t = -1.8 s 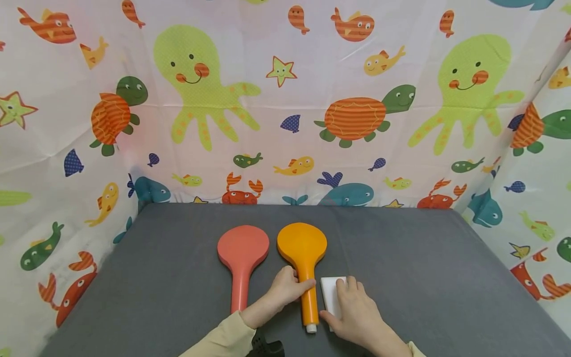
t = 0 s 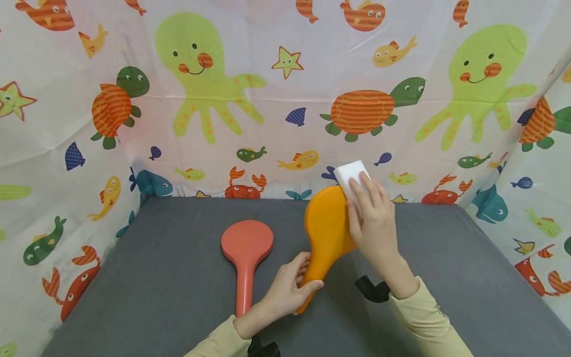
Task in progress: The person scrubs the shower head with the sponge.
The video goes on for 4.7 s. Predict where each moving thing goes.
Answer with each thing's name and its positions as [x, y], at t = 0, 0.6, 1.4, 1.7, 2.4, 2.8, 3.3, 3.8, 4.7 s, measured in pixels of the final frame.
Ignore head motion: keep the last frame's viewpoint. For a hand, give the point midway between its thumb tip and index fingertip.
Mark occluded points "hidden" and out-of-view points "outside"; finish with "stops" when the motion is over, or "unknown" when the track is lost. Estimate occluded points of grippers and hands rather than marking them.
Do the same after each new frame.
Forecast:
orange shower head: [325, 248] [322, 248] [325, 246] [321, 226] [318, 223] [319, 236] [317, 238] [317, 223] [315, 233]
white sponge: [354, 182] [335, 185] [352, 177] [303, 229] [339, 195] [355, 181] [320, 211] [301, 241] [345, 200]
right hand: [346, 195] [330, 200] [342, 191] [312, 241] unknown

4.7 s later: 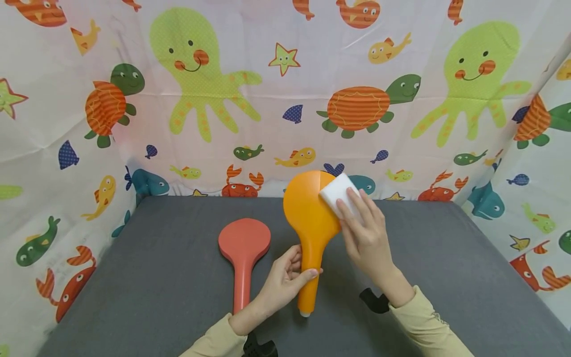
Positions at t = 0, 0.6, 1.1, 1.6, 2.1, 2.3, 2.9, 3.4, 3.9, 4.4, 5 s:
orange shower head: [312, 231] [309, 235] [306, 241] [311, 239] [312, 239] [315, 237] [313, 229] [313, 229] [326, 233] [321, 231] [328, 235]
white sponge: [343, 197] [323, 216] [317, 221] [347, 194] [334, 211] [352, 190] [359, 194] [360, 212] [369, 183] [373, 194] [379, 204]
left hand: [319, 258] [317, 255] [313, 256] [314, 260] [316, 262] [318, 264] [313, 257] [312, 256] [311, 257] [308, 250] [312, 255]
right hand: [338, 215] [326, 235] [323, 239] [344, 214] [335, 228] [355, 203] [362, 201] [359, 215] [376, 189] [377, 199] [384, 202]

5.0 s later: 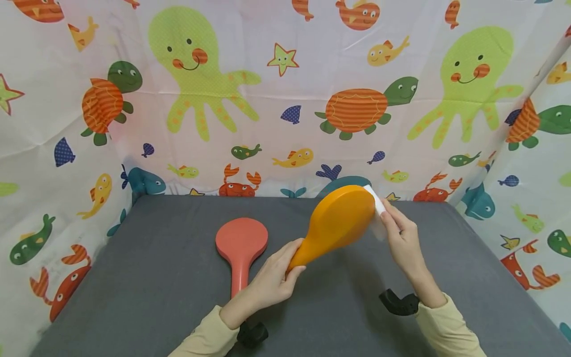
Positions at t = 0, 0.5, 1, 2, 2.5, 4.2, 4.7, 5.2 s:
white sponge: [377, 203] [353, 196] [356, 197] [346, 203] [318, 223] [363, 192] [340, 209] [342, 214]
right hand: [382, 202] [360, 203] [358, 205] [342, 215] [319, 236] [352, 203] [338, 225] unknown

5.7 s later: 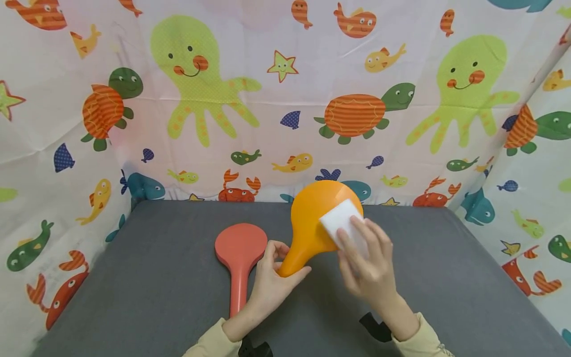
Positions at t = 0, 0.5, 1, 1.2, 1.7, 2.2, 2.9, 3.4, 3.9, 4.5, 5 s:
orange shower head: [312, 234] [308, 243] [316, 250] [318, 250] [319, 251] [319, 253] [316, 249] [310, 242] [310, 249] [311, 250] [304, 244]
white sponge: [344, 224] [346, 207] [338, 207] [348, 202] [358, 199] [346, 199] [357, 203] [344, 216] [321, 211] [311, 233] [283, 291]
left hand: [302, 261] [306, 259] [312, 268] [314, 269] [313, 272] [313, 273] [313, 266] [309, 254] [309, 261] [307, 260] unknown
right hand: [342, 242] [335, 230] [334, 225] [340, 219] [347, 215] [339, 217] [349, 219] [339, 230] [322, 225] [312, 247] [294, 298]

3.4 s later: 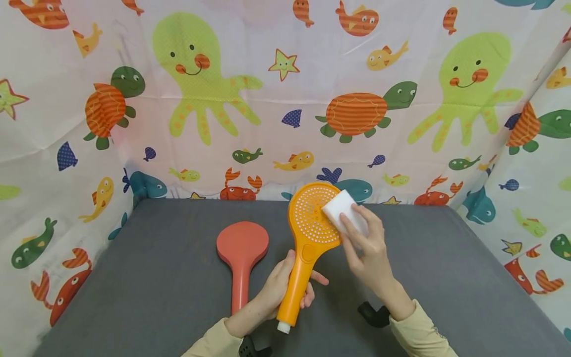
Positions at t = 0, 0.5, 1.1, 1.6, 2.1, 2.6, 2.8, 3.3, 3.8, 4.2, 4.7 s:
orange shower head: [310, 241] [311, 247] [312, 248] [305, 242] [297, 235] [302, 231] [295, 232] [300, 230] [295, 240] [296, 236] [294, 235]
white sponge: [344, 214] [322, 210] [312, 231] [284, 289] [281, 282] [299, 244] [284, 303] [299, 254] [291, 283] [299, 256] [301, 251]
right hand: [340, 229] [323, 224] [313, 246] [294, 296] [290, 296] [300, 268] [294, 310] [299, 278] [300, 295] [303, 274] [307, 267]

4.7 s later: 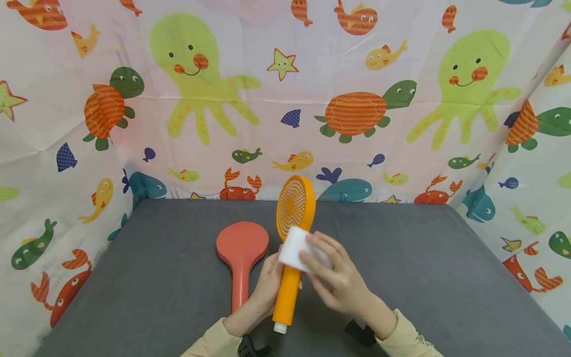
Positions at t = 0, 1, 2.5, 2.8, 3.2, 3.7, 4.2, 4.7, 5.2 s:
orange shower head: [294, 235] [303, 246] [296, 234] [300, 247] [287, 229] [286, 231] [297, 235] [287, 226] [298, 238]
white sponge: [301, 251] [312, 241] [295, 250] [306, 217] [280, 301] [283, 270] [299, 229] [280, 294] [302, 223]
left hand: [296, 249] [307, 257] [298, 253] [305, 255] [289, 244] [290, 244] [301, 250] [292, 244] [302, 251]
right hand: [307, 267] [312, 259] [299, 265] [308, 238] [290, 307] [290, 286] [302, 248] [290, 304] [303, 244]

